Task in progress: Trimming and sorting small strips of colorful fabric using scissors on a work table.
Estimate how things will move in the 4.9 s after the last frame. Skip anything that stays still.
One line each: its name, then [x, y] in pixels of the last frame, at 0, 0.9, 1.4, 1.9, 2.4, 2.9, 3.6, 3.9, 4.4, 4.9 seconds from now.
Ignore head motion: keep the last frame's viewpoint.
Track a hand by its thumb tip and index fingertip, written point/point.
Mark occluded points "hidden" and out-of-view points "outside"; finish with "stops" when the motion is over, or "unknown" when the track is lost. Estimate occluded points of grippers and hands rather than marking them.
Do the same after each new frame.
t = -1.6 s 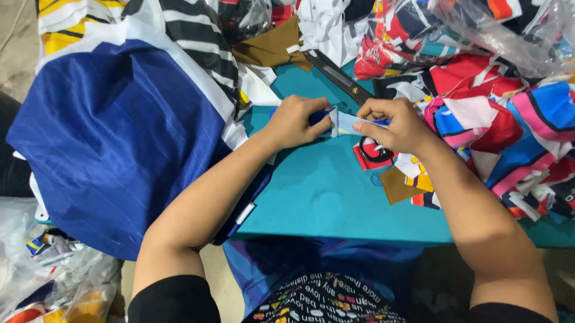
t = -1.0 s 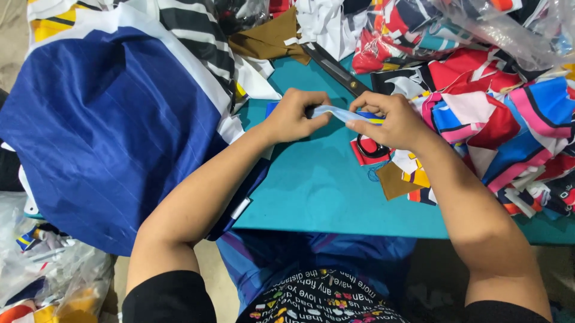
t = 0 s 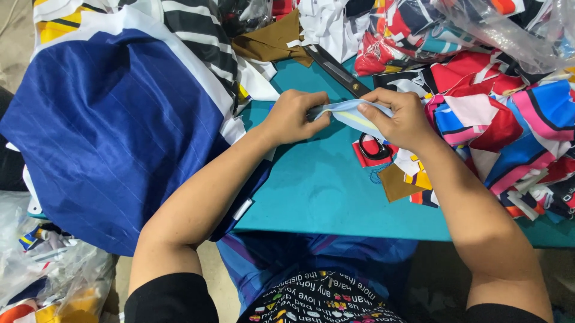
blue fabric strip with yellow stripe: [341, 113] [347, 124] [341, 106] [342, 107] [342, 110] [345, 118] [330, 112] stops
left hand: [333, 110]/[323, 115] [341, 118]/[344, 120] [324, 100]/[329, 101] [327, 102]/[328, 104] [328, 108]/[328, 111] [310, 85]/[317, 85] [305, 97]/[311, 93] [311, 83]/[315, 85] [318, 109]/[331, 102] [315, 102]/[330, 102]
right hand: [362, 104]/[358, 107] [366, 104]/[361, 105] [381, 94]/[376, 93] [381, 92]/[377, 93] [378, 98]/[375, 95] [405, 80]/[405, 75] [387, 88]/[388, 80] [385, 91]/[386, 79] [375, 93]/[371, 92] [362, 99]/[358, 96]

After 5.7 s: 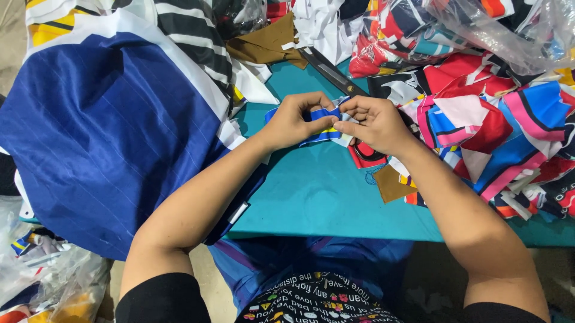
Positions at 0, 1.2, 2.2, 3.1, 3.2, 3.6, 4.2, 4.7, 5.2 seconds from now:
blue fabric strip with yellow stripe: [325, 126] [327, 130] [326, 117] [332, 110] [332, 113] [329, 125] stops
left hand: [336, 120]/[338, 115] [336, 113]/[344, 120] [333, 114]/[323, 112] [327, 99]/[329, 94] [331, 107]/[336, 103] [337, 115]/[341, 110] [336, 115]/[336, 109] [339, 118]/[332, 110] [341, 120]/[333, 117]
right hand: [336, 126]/[337, 113] [343, 115]/[341, 98] [339, 118]/[337, 105] [370, 87]/[365, 83] [362, 91]/[359, 87] [344, 112]/[340, 111] [343, 110]/[339, 113] [338, 122]/[333, 120] [338, 129]/[332, 125]

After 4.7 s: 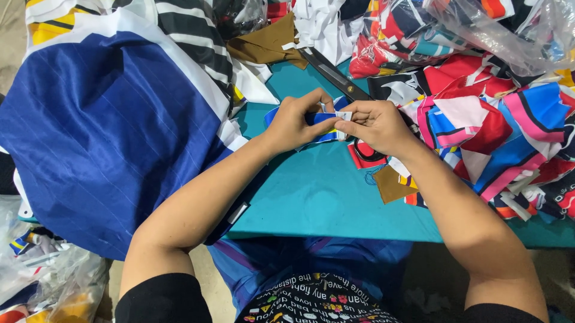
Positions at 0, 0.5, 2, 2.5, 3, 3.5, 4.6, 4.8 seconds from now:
blue fabric strip with yellow stripe: [325, 124] [325, 126] [346, 110] [357, 111] [371, 133] [372, 128] [384, 116] [382, 117]
left hand: [339, 119]/[332, 111] [341, 121]/[333, 118] [326, 119]/[306, 121] [275, 121]/[280, 123] [262, 127]/[250, 141] [267, 129]/[255, 126] [272, 98]/[268, 102] [279, 91]/[278, 99]
right hand: [338, 123]/[334, 120] [338, 129]/[332, 126] [405, 107]/[398, 101] [472, 112]/[470, 103] [496, 127]/[488, 120] [495, 123]/[495, 116] [515, 115]/[519, 105] [502, 123]/[513, 110]

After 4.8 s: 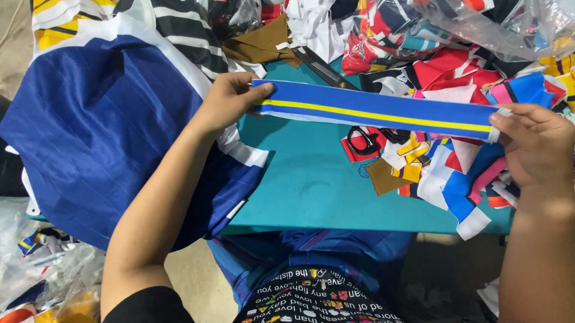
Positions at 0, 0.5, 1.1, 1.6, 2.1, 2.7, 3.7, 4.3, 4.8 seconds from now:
blue fabric strip with yellow stripe: [373, 109] [369, 112] [371, 112] [381, 123] [313, 126] [297, 132] [323, 130] [351, 127] [335, 130]
blue, pink and black fabric scrap: [476, 163] [476, 163] [476, 163] [476, 163] [476, 163] [476, 163] [476, 163] [506, 133] [478, 113]
left hand: [272, 87]/[272, 95] [267, 96]/[268, 101] [265, 96]/[261, 104] [275, 118]/[274, 120] [282, 116]/[282, 117] [284, 115]/[278, 121] [288, 125]/[289, 123] [344, 146]/[341, 145] [310, 137]/[314, 137]
right hand: [491, 112]/[502, 100] [486, 117]/[486, 107] [490, 111]/[496, 106] [497, 104]/[504, 98] [331, 104]/[333, 96] [290, 112]/[278, 113] [395, 146]/[399, 136] [450, 186]/[451, 183] [471, 149]/[475, 145]

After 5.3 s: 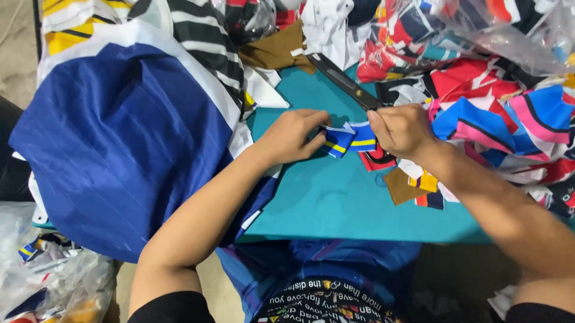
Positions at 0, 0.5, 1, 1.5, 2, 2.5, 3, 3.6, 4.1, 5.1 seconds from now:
blue fabric strip with yellow stripe: [346, 139] [337, 133] [334, 126] [318, 112] [318, 109] [322, 111] [318, 114] [334, 111] [340, 102] [356, 103]
left hand: [322, 134]/[330, 125] [319, 117]/[333, 114] [304, 106]/[318, 102] [275, 87]/[286, 79] [288, 97]/[289, 92] [294, 106]/[299, 95] [288, 112]/[290, 101] [304, 122]/[309, 117] [307, 113]/[312, 110] [322, 126]/[320, 128]
right hand: [369, 114]/[389, 135] [335, 136]/[340, 128] [338, 135]/[342, 132] [337, 125]/[339, 117] [338, 120]/[338, 113] [349, 117]/[342, 112] [349, 116]/[342, 113] [359, 101]/[360, 99] [378, 78]/[374, 81] [394, 75]/[390, 76]

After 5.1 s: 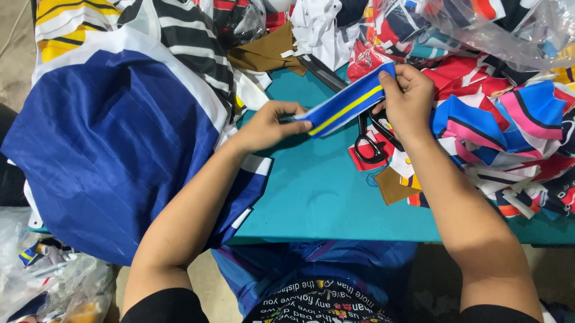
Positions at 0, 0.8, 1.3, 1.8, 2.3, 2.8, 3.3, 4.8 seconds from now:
blue fabric strip with yellow stripe: [347, 101] [350, 106] [336, 122] [314, 127] [318, 135] [321, 135] [321, 133] [316, 130]
left hand: [313, 126]/[310, 128] [315, 127]/[320, 109] [322, 120]/[326, 139] [313, 129]/[304, 136] [316, 147]/[323, 146] [313, 147]/[319, 146] [312, 142]/[320, 138] [314, 128]/[312, 122]
right hand: [384, 73]/[381, 74] [384, 70]/[384, 75] [349, 98]/[351, 94] [336, 129]/[320, 113] [331, 139]/[323, 134] [332, 142]/[322, 136] [332, 141]/[327, 136] [320, 132]/[317, 121]

